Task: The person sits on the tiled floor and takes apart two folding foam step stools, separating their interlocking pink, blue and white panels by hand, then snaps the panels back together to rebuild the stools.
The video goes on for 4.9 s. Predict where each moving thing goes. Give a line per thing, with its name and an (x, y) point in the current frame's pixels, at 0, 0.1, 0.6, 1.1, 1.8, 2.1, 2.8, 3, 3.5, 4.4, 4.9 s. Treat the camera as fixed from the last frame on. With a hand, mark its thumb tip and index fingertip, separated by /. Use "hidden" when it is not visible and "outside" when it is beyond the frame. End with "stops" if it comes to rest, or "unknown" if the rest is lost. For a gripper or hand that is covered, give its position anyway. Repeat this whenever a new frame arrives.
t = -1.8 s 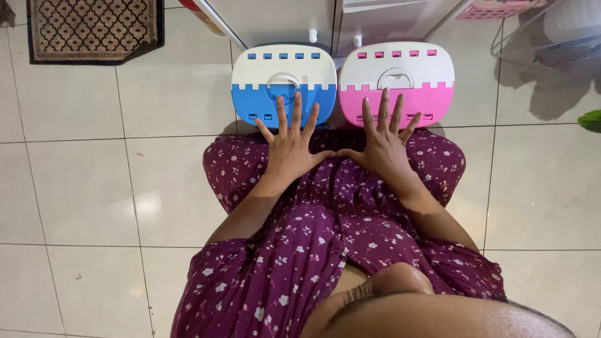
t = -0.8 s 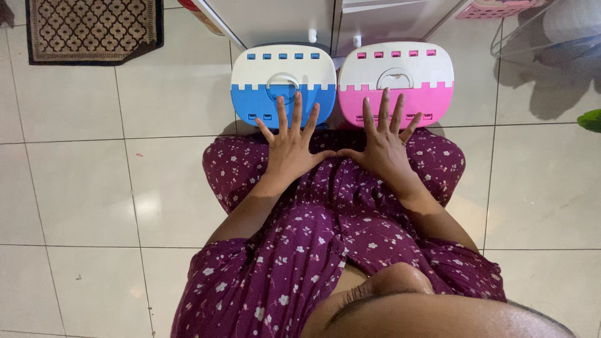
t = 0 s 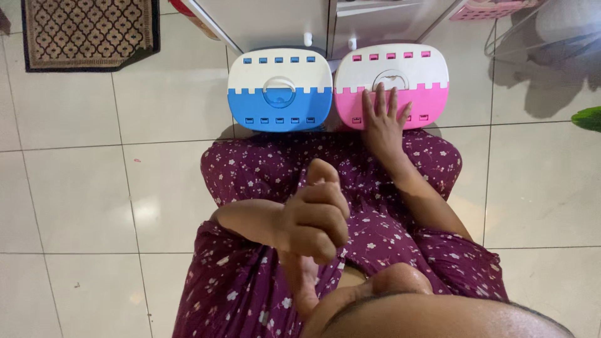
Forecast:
pink and white stool seat: (392, 84) (392, 84) (434, 66) (408, 65) (368, 88) (367, 88) (384, 64) (391, 70) (407, 91) (396, 109) (387, 109)
pink and white stool leg frame: hidden hidden (378, 104) (352, 104) hidden hidden (345, 118) (350, 104) (351, 113) (342, 116) (333, 113)
white hinged stool side panel: hidden hidden (364, 91) (340, 97) hidden hidden (322, 97) (341, 92) (344, 105) (351, 161) (343, 168)
left hand: (322, 318)/(322, 248) (323, 320)/(329, 250) (394, 130)/(382, 104) (384, 133)/(371, 113) (331, 127)/(325, 105) (328, 120)/(326, 108) (362, 111)/(342, 95) (388, 114)/(365, 94) (381, 140)/(366, 119) (356, 121)/(351, 101) (367, 118)/(351, 98)
right hand: (367, 122)/(365, 88) (369, 123)/(365, 92) (434, 106)/(425, 83) (417, 94)/(406, 84) (337, 134)/(334, 119) (337, 131)/(339, 115) (372, 102)/(372, 88) (400, 101)/(405, 86) (423, 120)/(430, 102) (387, 167)/(397, 149) (366, 154)/(377, 134)

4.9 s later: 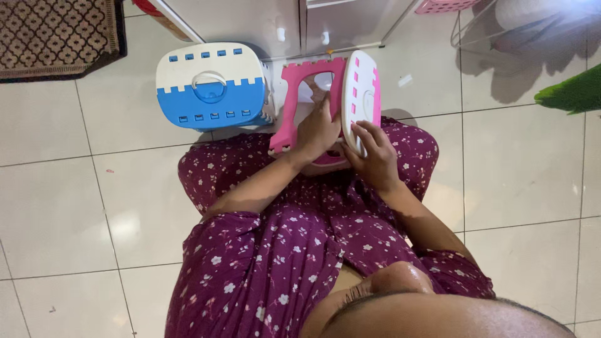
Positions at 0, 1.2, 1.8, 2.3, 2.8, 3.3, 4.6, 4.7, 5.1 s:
pink and white stool seat: (362, 100) (361, 88) (448, 79) (421, 74) (336, 85) (318, 97) (459, 96) (460, 95) (463, 94)
pink and white stool leg frame: (310, 108) (310, 109) (343, 99) (331, 85) (342, 82) (357, 77) stops
white hinged stool side panel: (324, 161) (326, 157) (314, 135) (302, 112) hidden hidden (294, 105) stops
left hand: (344, 110)/(327, 92) (339, 113)/(324, 93) (325, 97)/(326, 75) (317, 66)/(319, 45) (318, 129)/(301, 96) (314, 133)/(301, 104) (443, 114)/(437, 104) (446, 109)/(437, 108) (447, 115)/(433, 114)
right hand: (345, 146)/(354, 125) (381, 137)/(376, 113) (488, 108)/(486, 99) (471, 109)/(476, 102) (377, 124)/(378, 106) (350, 146)/(355, 126) (455, 130)/(459, 120) (457, 125)/(460, 115) (459, 119)/(470, 111)

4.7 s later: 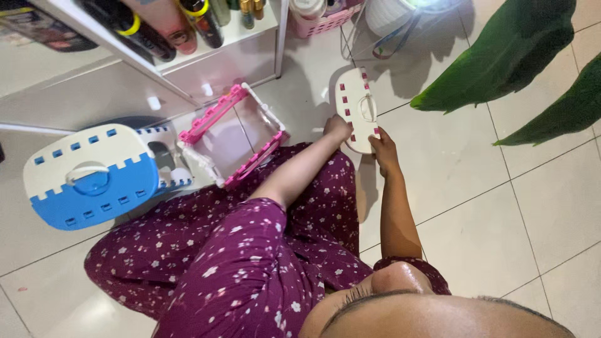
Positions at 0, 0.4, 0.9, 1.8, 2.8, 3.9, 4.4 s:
pink and white stool seat: (357, 110) (361, 107) (361, 108) (347, 126) stops
pink and white stool leg frame: (233, 136) (233, 136) (233, 136) (229, 149) (227, 156) (229, 160) (221, 164)
white hinged stool side panel: (200, 163) (200, 163) (200, 163) (210, 175) (209, 183) (208, 186) (196, 193)
left hand: (355, 122)/(348, 121) (360, 125)/(349, 126) (269, 180)/(262, 182) (232, 164)/(243, 157) (239, 174)/(240, 169) (230, 167)/(238, 171) (222, 171)/(225, 172)
right hand: (368, 135)/(370, 124) (369, 128)/(377, 117) (348, 137)/(349, 129) (255, 158)/(250, 157) (251, 162)/(243, 159) (249, 161)/(242, 160) (233, 161)/(233, 164)

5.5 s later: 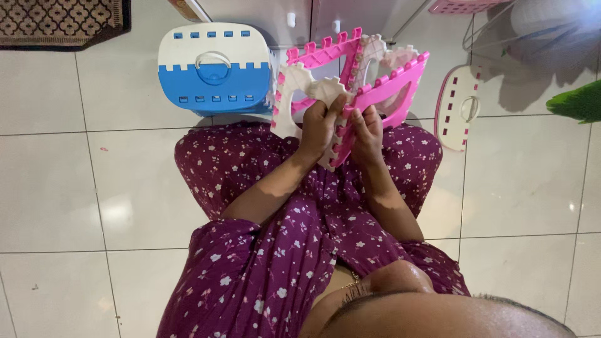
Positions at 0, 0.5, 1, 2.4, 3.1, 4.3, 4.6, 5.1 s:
pink and white stool leg frame: (347, 87) (353, 87) (341, 89) (337, 95) (341, 109) (348, 114) (349, 111) (344, 103)
white hinged stool side panel: (306, 108) (312, 107) (312, 113) (315, 123) (317, 156) (312, 157) (313, 155) (307, 117)
left hand: (342, 99)/(343, 114) (340, 100)/(334, 118) (347, 122)/(346, 112) (334, 109)/(347, 125) (340, 142)/(329, 122) (322, 130)/(317, 125) (317, 115)/(320, 109) (332, 159)/(320, 124)
right hand: (358, 110)/(353, 105) (357, 113)/(352, 111) (362, 106)/(352, 104) (369, 106)/(350, 114) (345, 126)/(337, 126) (336, 122)/(331, 132) (348, 126)/(338, 132) (362, 104)/(361, 105)

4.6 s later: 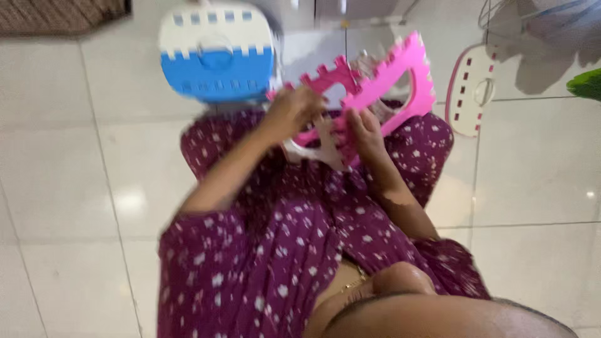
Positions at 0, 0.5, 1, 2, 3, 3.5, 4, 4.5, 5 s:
pink and white stool leg frame: (355, 96) (350, 88) (346, 82) (355, 47) (361, 51) (360, 65) (333, 77) (323, 76) (322, 58)
white hinged stool side panel: (317, 143) (311, 103) (312, 93) (316, 101) (357, 116) (380, 121) (382, 124) (390, 121) (405, 118)
left hand: (321, 101)/(324, 94) (338, 146)/(325, 110) (346, 137)/(329, 84) (346, 144)/(333, 102) (304, 88)/(310, 81) (352, 112)/(360, 109) (346, 107)/(351, 111) (346, 102)/(349, 106) (359, 113)/(363, 105)
right hand: (354, 112)/(344, 119) (368, 89)/(367, 90) (356, 106)/(352, 99) (409, 96)/(406, 82) (381, 91)/(391, 95) (394, 109)/(398, 110) (367, 108)/(361, 106) (366, 102)/(359, 102) (382, 94)/(377, 92)

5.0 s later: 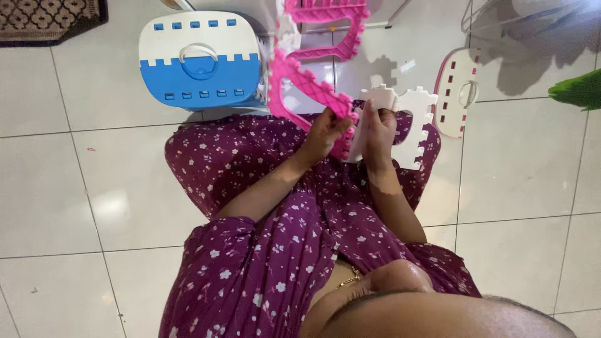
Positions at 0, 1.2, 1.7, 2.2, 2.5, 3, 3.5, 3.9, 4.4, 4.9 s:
pink and white stool leg frame: (310, 66) (311, 54) (311, 54) (311, 54) (311, 54) (311, 54) (311, 54) (311, 54) (320, 54) (353, 82)
white hinged stool side panel: (394, 126) (363, 126) (339, 115) (323, 120) (388, 118) (459, 86) (430, 83) (425, 86) stops
left hand: (348, 120)/(352, 111) (331, 128)/(325, 98) (308, 118)/(306, 115) (314, 113)/(349, 110) (385, 105)/(410, 113) (453, 96)/(453, 92) (421, 94)/(408, 85) (269, 88)/(261, 74) (277, 62)/(283, 60) (320, 93)/(340, 90)
right hand: (371, 101)/(366, 99) (408, 106)/(381, 129) (375, 106)/(354, 115) (339, 115)/(349, 98) (407, 124)/(417, 119) (481, 82)/(490, 78) (439, 88)/(454, 87) (366, 115)/(360, 121) (283, 83)/(294, 61) (352, 100)/(344, 98)

